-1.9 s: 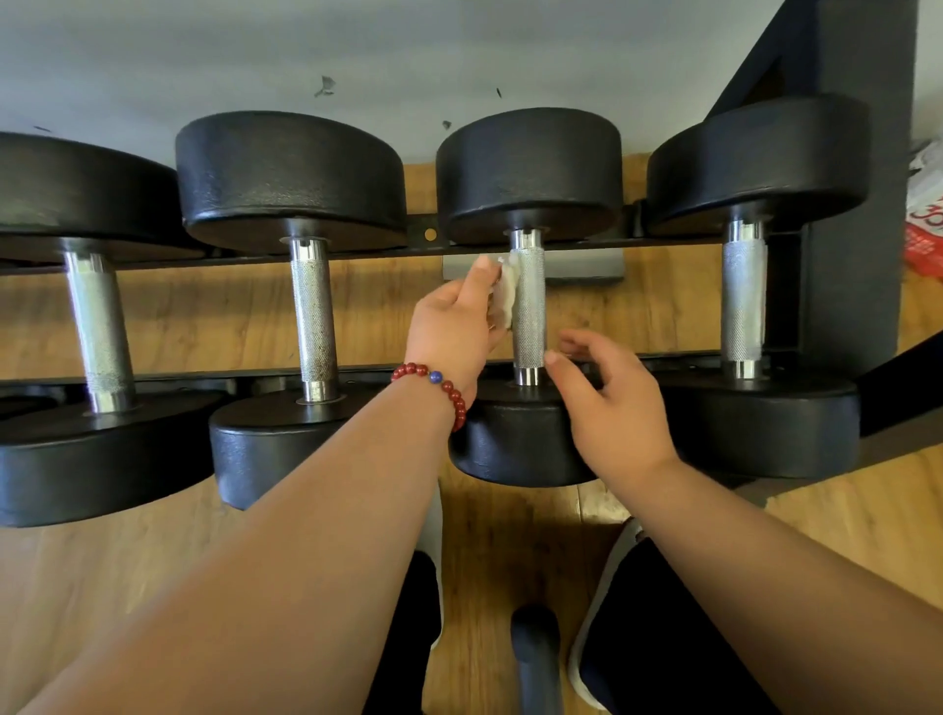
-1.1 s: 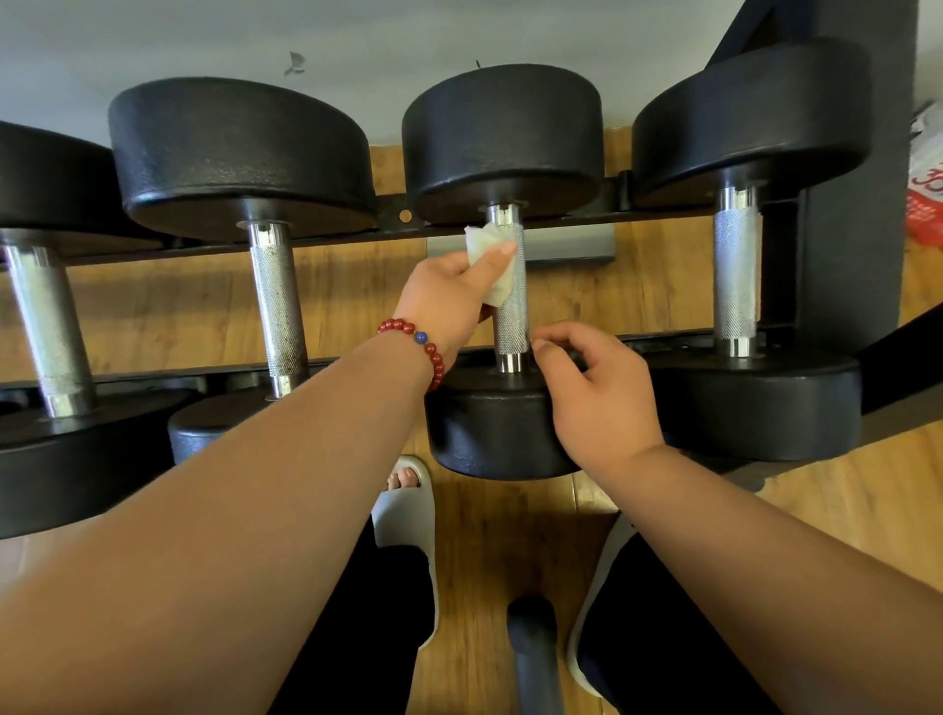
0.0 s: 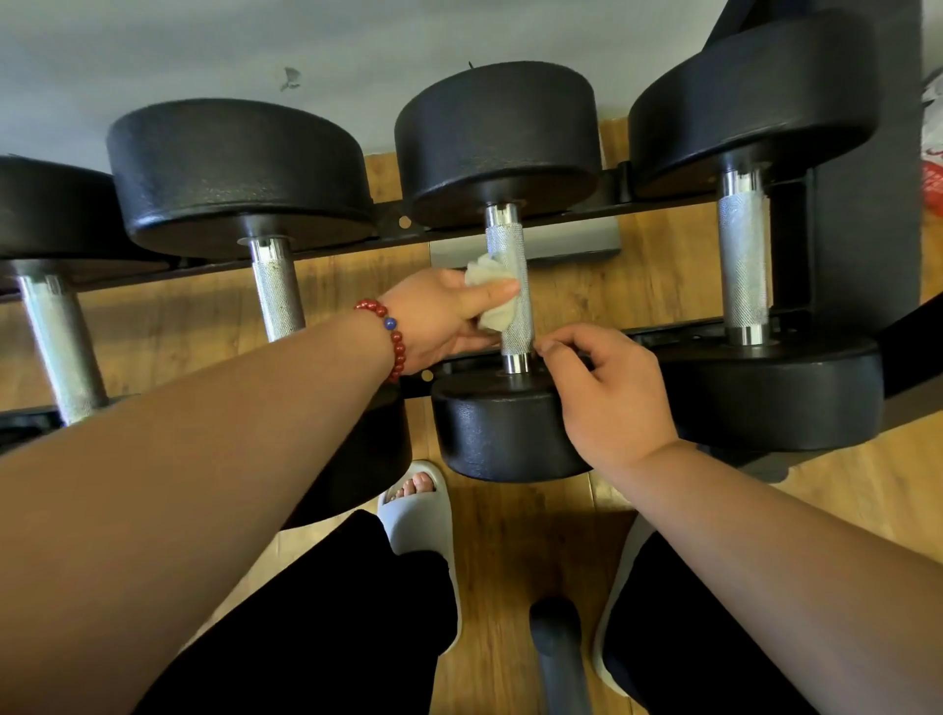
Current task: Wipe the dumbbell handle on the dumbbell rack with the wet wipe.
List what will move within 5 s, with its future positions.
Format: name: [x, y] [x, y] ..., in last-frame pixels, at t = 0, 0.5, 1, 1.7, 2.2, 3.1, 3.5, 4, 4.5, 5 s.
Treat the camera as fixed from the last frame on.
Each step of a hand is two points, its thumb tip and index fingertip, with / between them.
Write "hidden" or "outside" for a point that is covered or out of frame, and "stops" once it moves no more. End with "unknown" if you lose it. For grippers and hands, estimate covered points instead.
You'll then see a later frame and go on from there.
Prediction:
white wet wipe: [494, 292] [487, 264] [486, 234] [495, 316] [500, 294] [500, 338] [505, 338] [486, 330] [502, 344] [499, 341]
left hand: [514, 284]/[516, 288] [505, 256]/[508, 254] [506, 231]/[505, 227] [528, 317]/[521, 312] [534, 297]/[525, 295] [546, 362]/[528, 351] [555, 358]/[523, 346] [531, 332]/[512, 322] [518, 332]/[520, 326] [491, 363]/[527, 338]
right hand: [551, 341]/[530, 352] [518, 388]/[526, 350] [518, 399]/[528, 356] [519, 398]/[524, 359] [520, 397]/[525, 357] [519, 394]/[539, 341] [519, 394]/[544, 343] [519, 394]/[545, 341] [518, 393]/[545, 339] [520, 393]/[542, 332]

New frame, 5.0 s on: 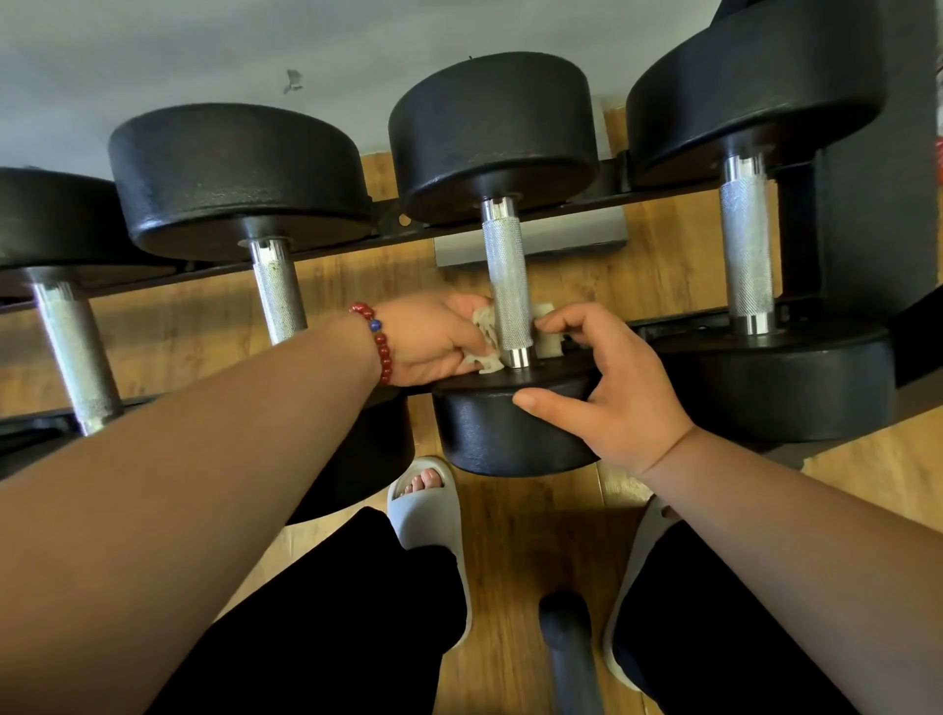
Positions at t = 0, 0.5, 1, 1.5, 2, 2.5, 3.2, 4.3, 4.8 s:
white wet wipe: [498, 336] [491, 334] [490, 332] [491, 321] [495, 304] [481, 248] [519, 260] [491, 300] [529, 362]
left hand: [491, 359]/[527, 333] [494, 346]/[525, 323] [485, 346]/[519, 324] [493, 338]/[521, 307] [491, 326]/[528, 291] [475, 270]/[499, 226] [491, 261]/[514, 258] [481, 262]/[507, 258] [496, 422]/[506, 359]
right hand: [516, 388]/[540, 326] [515, 388]/[541, 327] [515, 388]/[539, 325] [516, 389]/[529, 331] [520, 311]/[528, 275] [527, 309]/[539, 262] [530, 309]/[534, 272] [532, 309]/[537, 273] [575, 322]/[560, 303]

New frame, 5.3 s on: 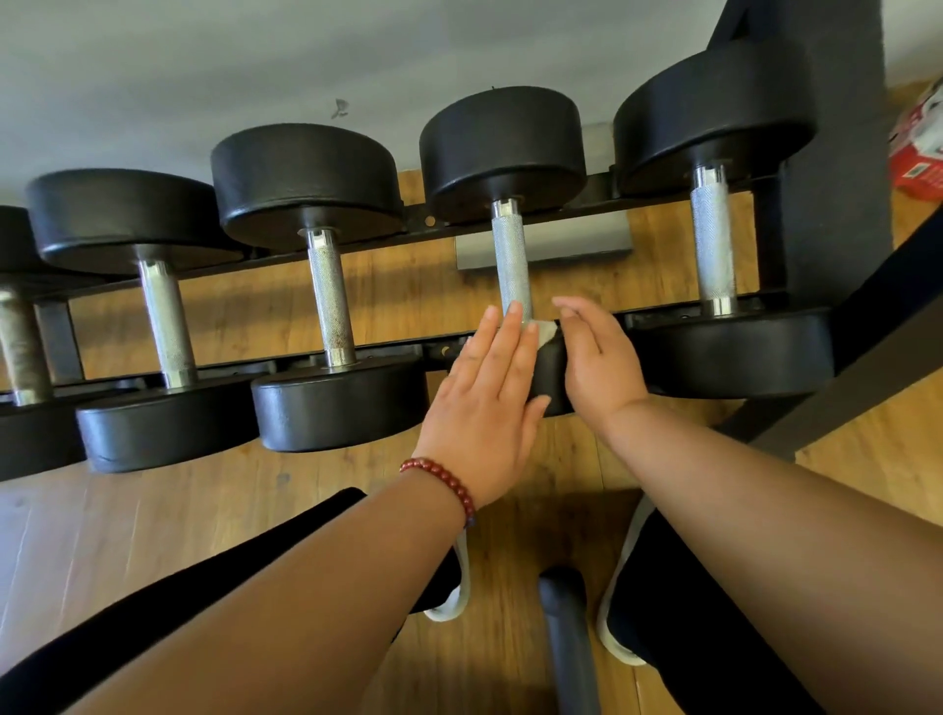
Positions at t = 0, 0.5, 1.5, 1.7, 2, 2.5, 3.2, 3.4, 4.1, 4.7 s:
white wet wipe: [541, 333] [541, 346] [503, 356] [526, 348] [566, 329] [582, 340] [554, 366] [530, 359] [518, 280] [515, 142]
left hand: [539, 393]/[516, 321] [535, 398]/[524, 325] [465, 356]/[469, 311] [467, 356]/[468, 309] [469, 357]/[469, 310] [468, 357]/[469, 311] [467, 355]/[471, 311] [469, 356]/[473, 312] [456, 248]/[442, 189] [445, 202]/[421, 134]
right hand: [570, 309]/[548, 298] [585, 293]/[566, 272] [506, 379]/[521, 326] [525, 374]/[548, 323] [564, 352]/[591, 304] [585, 356]/[604, 325] [538, 371]/[572, 320] [523, 365]/[543, 310] [527, 289]/[518, 226] [513, 165]/[501, 106]

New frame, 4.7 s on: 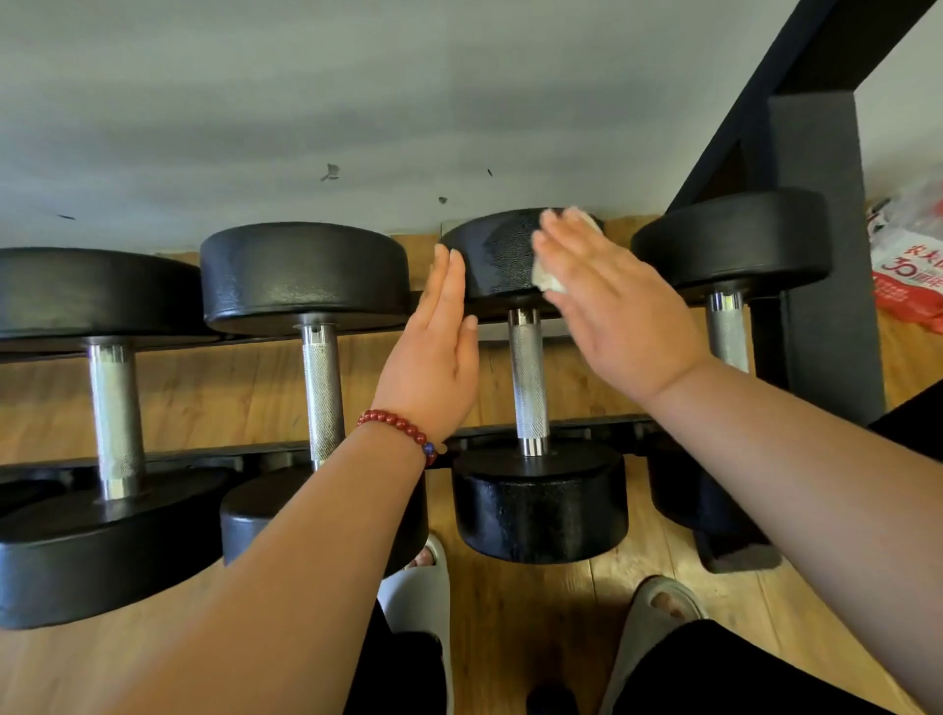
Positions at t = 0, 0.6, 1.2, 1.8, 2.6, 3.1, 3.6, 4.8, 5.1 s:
white wet wipe: [554, 262] [532, 233] [503, 324] [407, 469] [316, 434] [302, 343] [299, 393] [296, 362] [297, 344]
left hand: [472, 313]/[451, 242] [477, 312]/[451, 242] [439, 366]/[417, 301] [327, 492]/[310, 425] [263, 486]/[260, 431] [252, 486]/[249, 428] [255, 488]/[255, 431] [239, 478]/[248, 443] [242, 479]/[248, 445]
right hand: [551, 286]/[541, 226] [516, 250]/[516, 200] [492, 380]/[469, 316] [422, 490]/[400, 426] [338, 454]/[298, 410] [329, 405]/[280, 384] [348, 447]/[278, 435] [320, 427]/[285, 409] [317, 413]/[286, 390]

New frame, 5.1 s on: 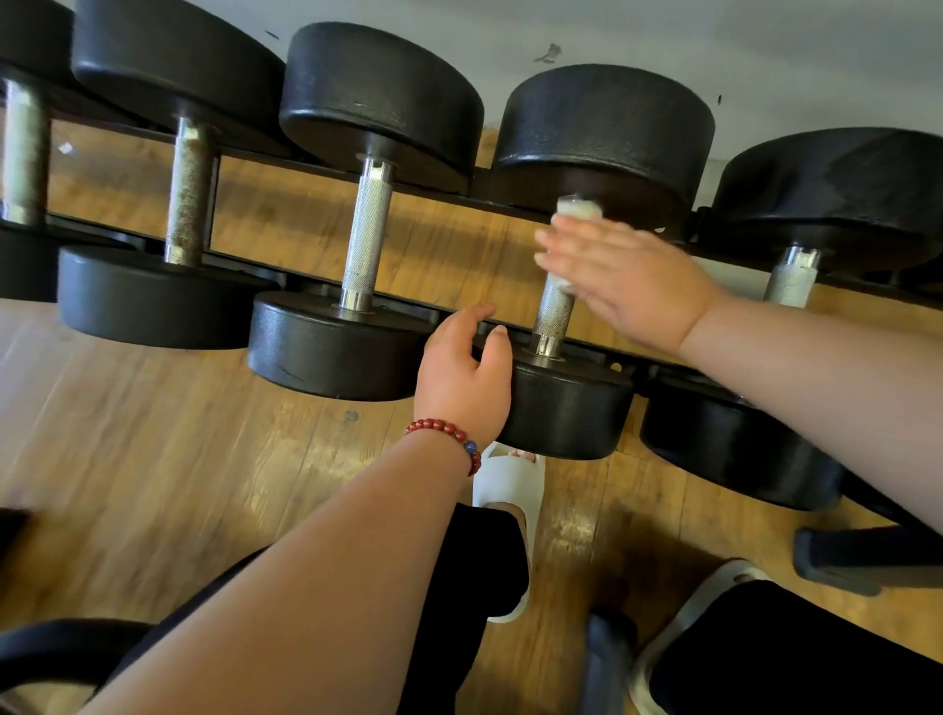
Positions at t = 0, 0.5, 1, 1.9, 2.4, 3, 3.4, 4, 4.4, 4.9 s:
white wet wipe: [576, 215] [543, 283] [575, 210] [587, 274] [584, 280] [590, 260] [594, 246] [594, 264] [591, 269] [581, 328]
right hand: [572, 289]/[539, 259] [571, 340]/[529, 333] [565, 273]/[538, 248] [583, 254]/[572, 251] [576, 266]/[570, 259] [573, 241]/[578, 239] [575, 230]/[583, 233] [570, 236]/[586, 240] [570, 242]/[581, 247] [542, 319]/[558, 312]

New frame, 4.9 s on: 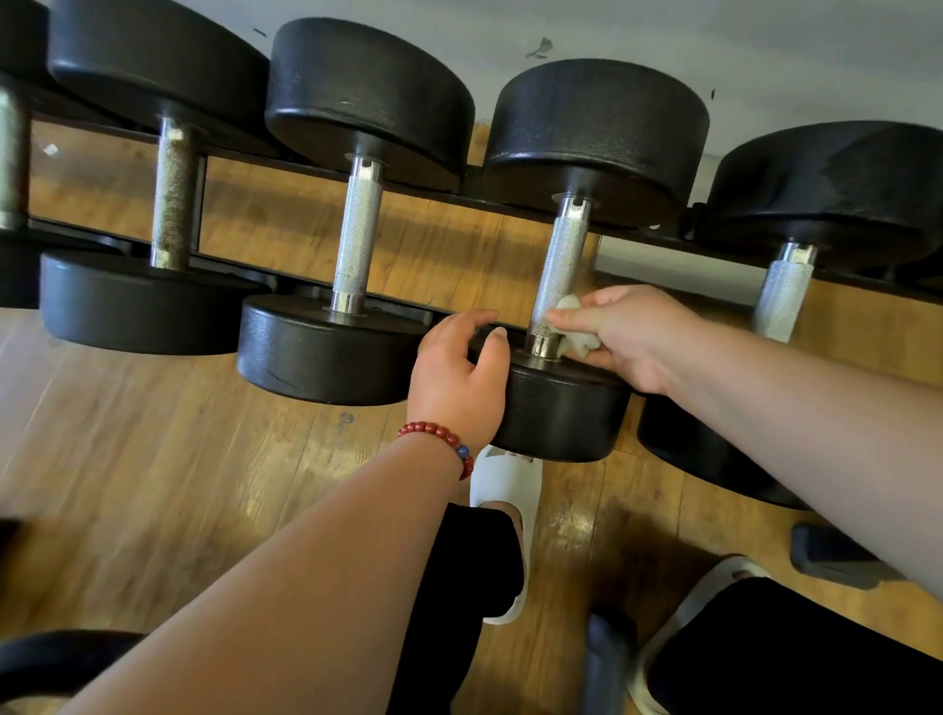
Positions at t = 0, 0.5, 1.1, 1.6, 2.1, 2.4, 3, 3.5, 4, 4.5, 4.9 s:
white wet wipe: [576, 327] [574, 319] [576, 315] [573, 337] [586, 312] [545, 293] [517, 245] [553, 262] [566, 243] [560, 254] [555, 266]
left hand: [493, 324]/[498, 305] [493, 324]/[498, 305] [491, 325]/[496, 306] [493, 325]/[499, 306] [499, 314]/[503, 302] [507, 236]/[499, 216] [507, 228]/[507, 237] [565, 239]/[567, 251] [577, 221]/[567, 258] [578, 229]/[556, 262] [578, 253]/[554, 287]
right hand: [537, 319]/[553, 311] [539, 314]/[557, 304] [537, 313]/[557, 297] [533, 344]/[555, 329] [573, 302]/[572, 282] [571, 273]/[566, 258] [587, 299]/[592, 273] [575, 311]/[579, 288] [576, 316]/[574, 299] [577, 317]/[573, 304] [573, 319]/[568, 305]

